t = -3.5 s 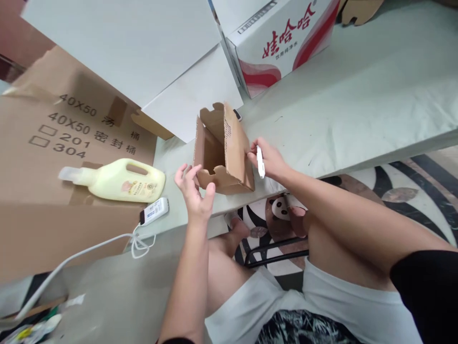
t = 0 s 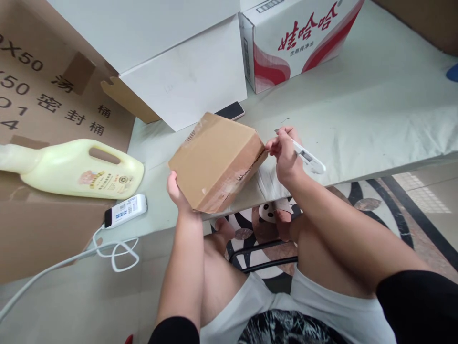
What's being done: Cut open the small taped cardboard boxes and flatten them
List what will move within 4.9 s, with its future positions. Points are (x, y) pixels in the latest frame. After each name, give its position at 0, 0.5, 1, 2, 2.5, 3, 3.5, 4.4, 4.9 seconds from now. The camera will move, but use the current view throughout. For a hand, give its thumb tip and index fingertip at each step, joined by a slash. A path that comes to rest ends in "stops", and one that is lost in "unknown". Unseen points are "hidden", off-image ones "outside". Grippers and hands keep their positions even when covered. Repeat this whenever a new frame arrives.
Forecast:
small brown cardboard box: (217, 162) (196, 147) (203, 149) (208, 152) (207, 155) (219, 161) (223, 160) (222, 165) (223, 165)
white utility knife: (303, 154) (281, 181) (259, 185) (253, 193) (257, 193) (290, 174) (294, 171) stops
left hand: (175, 170)/(188, 163) (166, 177)/(174, 164) (167, 178)/(176, 169) (170, 179)/(178, 170) (167, 180)/(177, 170) (180, 174)/(188, 166) (186, 177)/(192, 165) stops
right hand: (280, 130)/(278, 135) (247, 167)/(249, 165) (229, 171)/(231, 170) (226, 182)/(227, 182) (224, 187)/(225, 188) (253, 157)/(258, 160) (256, 152)/(262, 159) stops

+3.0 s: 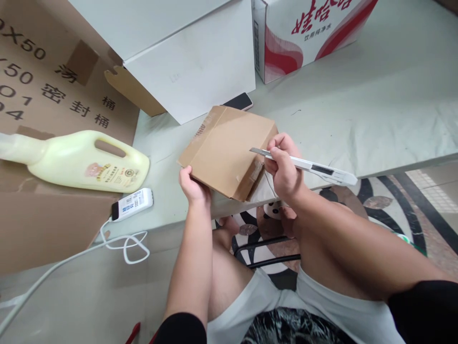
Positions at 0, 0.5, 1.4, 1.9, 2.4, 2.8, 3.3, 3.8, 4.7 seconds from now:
white utility knife: (308, 166) (312, 163) (312, 161) (312, 161) (312, 159) (312, 159) (311, 159) (312, 159) (299, 160)
right hand: (266, 148)/(272, 151) (270, 142)/(276, 150) (273, 141)/(277, 148) (273, 142)/(275, 149) (273, 141)/(276, 148) (273, 141)/(276, 148) (272, 140)/(276, 148) (272, 141)/(277, 148) (275, 135)/(283, 136)

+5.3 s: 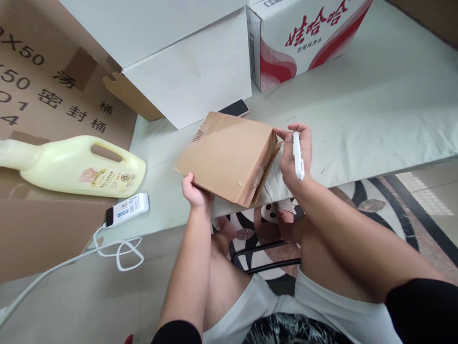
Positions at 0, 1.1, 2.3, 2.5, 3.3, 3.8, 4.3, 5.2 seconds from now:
white utility knife: (297, 156) (272, 165) (283, 154) (286, 153) (295, 152) stops
right hand: (287, 130)/(287, 131) (263, 151)/(265, 146) (269, 147)/(276, 140) (270, 145)/(276, 138) (275, 141)/(281, 137) stops

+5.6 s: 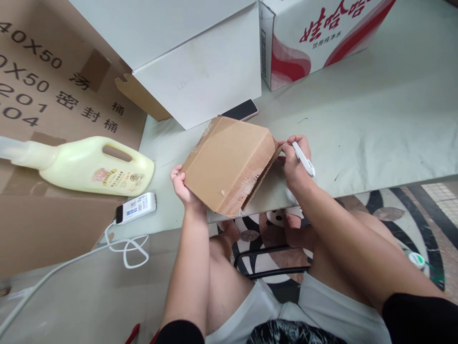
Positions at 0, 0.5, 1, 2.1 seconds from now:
small brown cardboard box: (230, 165) (231, 163) (232, 162) (228, 153)
white utility knife: (303, 159) (300, 159) (299, 160) (287, 174)
right hand: (283, 147)/(289, 143) (280, 146)/(286, 145) (278, 146)/(285, 146) (256, 163)/(257, 165)

